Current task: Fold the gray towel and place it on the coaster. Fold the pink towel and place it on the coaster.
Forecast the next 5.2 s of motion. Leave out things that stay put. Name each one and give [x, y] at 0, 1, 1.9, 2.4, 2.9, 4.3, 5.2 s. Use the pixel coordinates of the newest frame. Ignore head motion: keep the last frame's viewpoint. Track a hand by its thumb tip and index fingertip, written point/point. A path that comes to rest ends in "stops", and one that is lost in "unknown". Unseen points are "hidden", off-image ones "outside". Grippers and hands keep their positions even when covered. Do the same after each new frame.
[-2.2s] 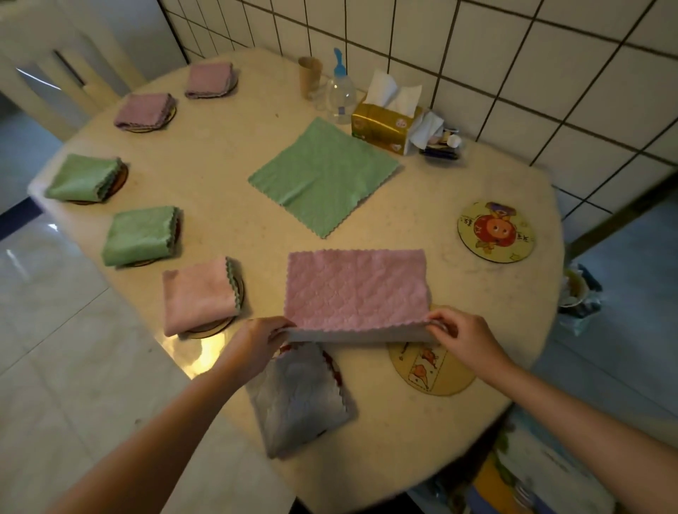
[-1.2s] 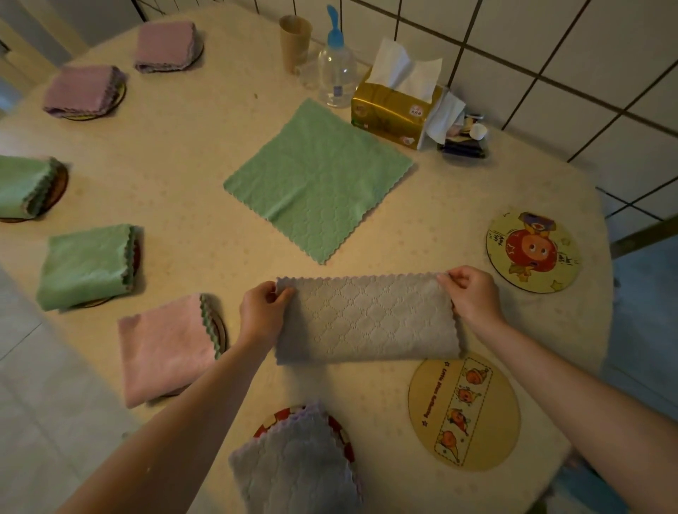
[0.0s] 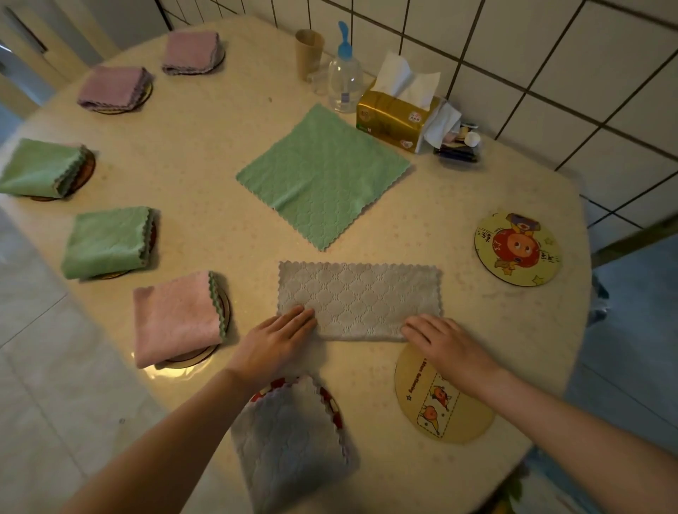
gray towel with lilac underside: [359, 301] [332, 343] [311, 323] [313, 321] [310, 325] [437, 377] [452, 389]
left hand: [292, 360]/[311, 324] [336, 394]/[353, 361] [275, 330]/[280, 351] [273, 324]/[278, 326] [276, 328]/[270, 297] [405, 384]/[402, 373] [401, 388]/[377, 350]
right hand: [450, 369]/[412, 334] [378, 367]/[353, 361] [334, 304]/[335, 311] [331, 300]/[339, 306] [336, 327]/[359, 320] [484, 374]/[495, 365] [484, 335]/[484, 321]

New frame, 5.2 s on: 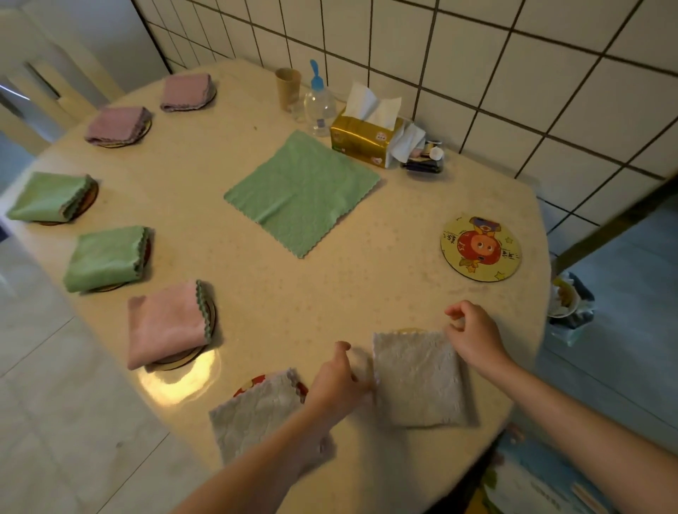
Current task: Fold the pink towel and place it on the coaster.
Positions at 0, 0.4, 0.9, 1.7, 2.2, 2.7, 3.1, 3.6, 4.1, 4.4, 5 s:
pink towel with green underside: [302, 192] [302, 192] [299, 188] [294, 178] [307, 194] [307, 283] [305, 280] [313, 274] [313, 269] stops
left hand: [370, 377]/[349, 344] [284, 280]/[286, 267] [264, 259]/[281, 240] [274, 232]/[280, 209] [241, 216]/[257, 201] [246, 325]/[261, 317] [228, 272]/[225, 287] [247, 253]/[249, 260] [245, 255]/[239, 251] [283, 329]/[300, 294] [253, 297]/[274, 274]
right hand: [447, 325]/[447, 312] [371, 251]/[368, 245] [289, 252]/[297, 243] [291, 218]/[292, 221] [349, 229]/[336, 209] [384, 334]/[371, 328] [382, 291]/[380, 292] [378, 244]/[377, 245] [387, 250]/[392, 243] [367, 315]/[347, 292] [387, 307]/[355, 292]

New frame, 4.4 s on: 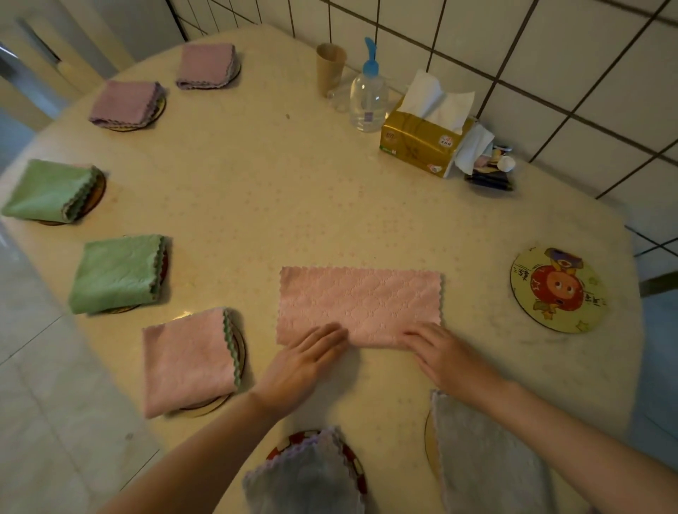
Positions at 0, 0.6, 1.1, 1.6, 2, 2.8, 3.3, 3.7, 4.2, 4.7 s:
pink towel with green underside: [360, 306] [361, 304] [340, 336] [339, 371] [318, 334] [314, 334] [322, 334] [317, 333] [383, 342] [563, 313]
left hand: [325, 375]/[347, 337] [291, 336]/[317, 311] [338, 408]/[363, 365] [315, 428]/[330, 394] [302, 334]/[297, 371] [280, 342]/[261, 330] [289, 335]/[283, 314] [285, 324]/[279, 324] [365, 370]/[347, 353] [534, 329]/[529, 323]
right hand: [423, 365]/[402, 337] [449, 360]/[412, 338] [368, 421]/[341, 405] [392, 383]/[360, 371] [357, 356]/[345, 340] [339, 303]/[352, 308] [357, 334]/[373, 335] [344, 331]/[349, 335] [419, 319]/[428, 318] [607, 289]/[601, 284]

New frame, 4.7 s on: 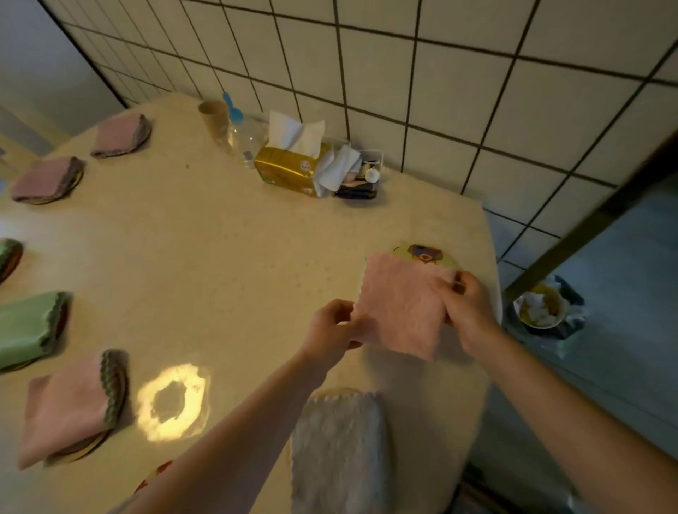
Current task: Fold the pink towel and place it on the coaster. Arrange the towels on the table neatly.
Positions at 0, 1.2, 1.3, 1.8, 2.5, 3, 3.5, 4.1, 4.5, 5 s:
gray towel with lilac underside: [339, 454] [339, 454] [339, 454] [343, 454] [336, 441] [335, 449] [336, 444] [366, 433] stops
pink towel with green underside: [403, 304] [415, 282] [414, 281] [413, 280] [419, 281] [419, 282] [422, 281] [444, 273] stops
yellow coaster with red cartoon: [424, 256] [441, 307] hidden hidden hidden hidden [386, 265] stops
left hand: [367, 323]/[363, 318] [293, 371]/[290, 359] [295, 389]/[289, 380] [309, 446]/[294, 435] [321, 420]/[323, 404] [322, 421]/[323, 410] [305, 412]/[302, 404] [152, 442]/[158, 430] outside/[3, 472] [32, 435]/[26, 444]
right hand: [433, 274]/[437, 271] [450, 297]/[449, 301] [445, 301]/[443, 302] [435, 301]/[432, 298] [431, 293]/[439, 280] [435, 290]/[439, 279] [444, 305]/[455, 285] [262, 437]/[267, 418] [177, 511]/[204, 488] [167, 499]/[217, 484]

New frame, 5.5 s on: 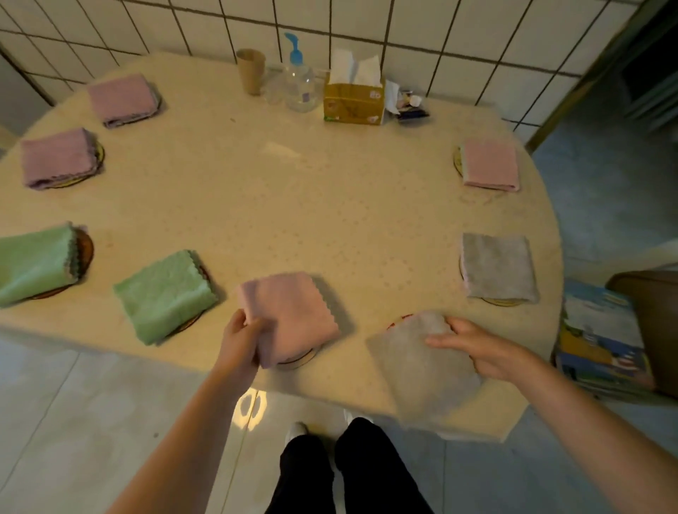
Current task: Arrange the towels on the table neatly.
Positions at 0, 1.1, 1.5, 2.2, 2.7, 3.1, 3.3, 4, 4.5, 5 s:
folded gray towel with red coaster: [424, 366] [426, 359] [425, 359] [412, 346] [412, 346] [412, 346] [412, 346] [412, 346] [412, 346] hidden
folded green towel with coaster: [37, 263] [37, 263] [37, 263] [60, 263] [84, 274] [85, 280] [77, 271] [72, 269] [69, 271] [82, 276]
left hand: [273, 323]/[270, 312] [254, 316]/[252, 325] [229, 319]/[225, 312] [5, 300]/[6, 296] [16, 263]/outside [20, 264]/[10, 270] [4, 251]/[6, 255] [8, 249]/[6, 240] [15, 231]/[12, 217] [18, 139]/[16, 132]
right hand: [422, 339]/[417, 328] [439, 355]/[450, 340] [442, 345]/[450, 317] [181, 288]/[199, 274] [171, 274]/[200, 275] [161, 271]/[173, 269] [152, 272]/[164, 268] [169, 289]/[186, 282] [188, 286]/[203, 258] [81, 162]/[94, 153]

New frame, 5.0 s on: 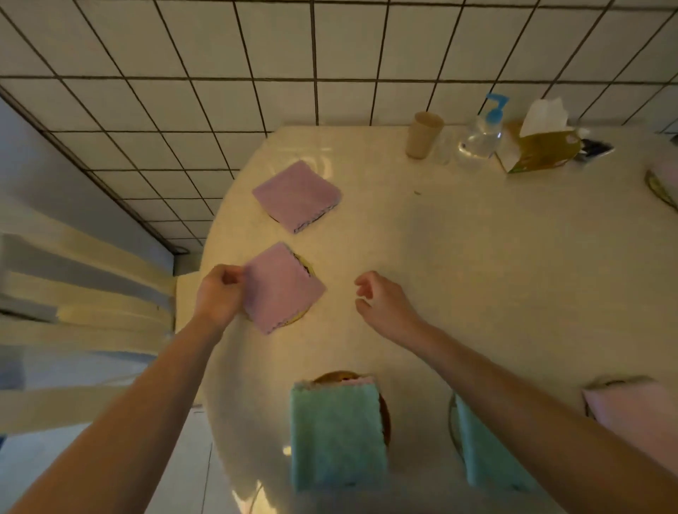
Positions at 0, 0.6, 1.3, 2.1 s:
folded purple towel with coaster: [281, 286] [270, 288] [267, 283] [276, 286]
left hand: [244, 283]/[245, 276] [275, 211]/[274, 206] [286, 185]/[294, 179] [269, 185]/[261, 175]
right hand: [357, 300]/[356, 283] [284, 259]/[299, 270] [275, 270]/[283, 268] [293, 279]/[298, 271]

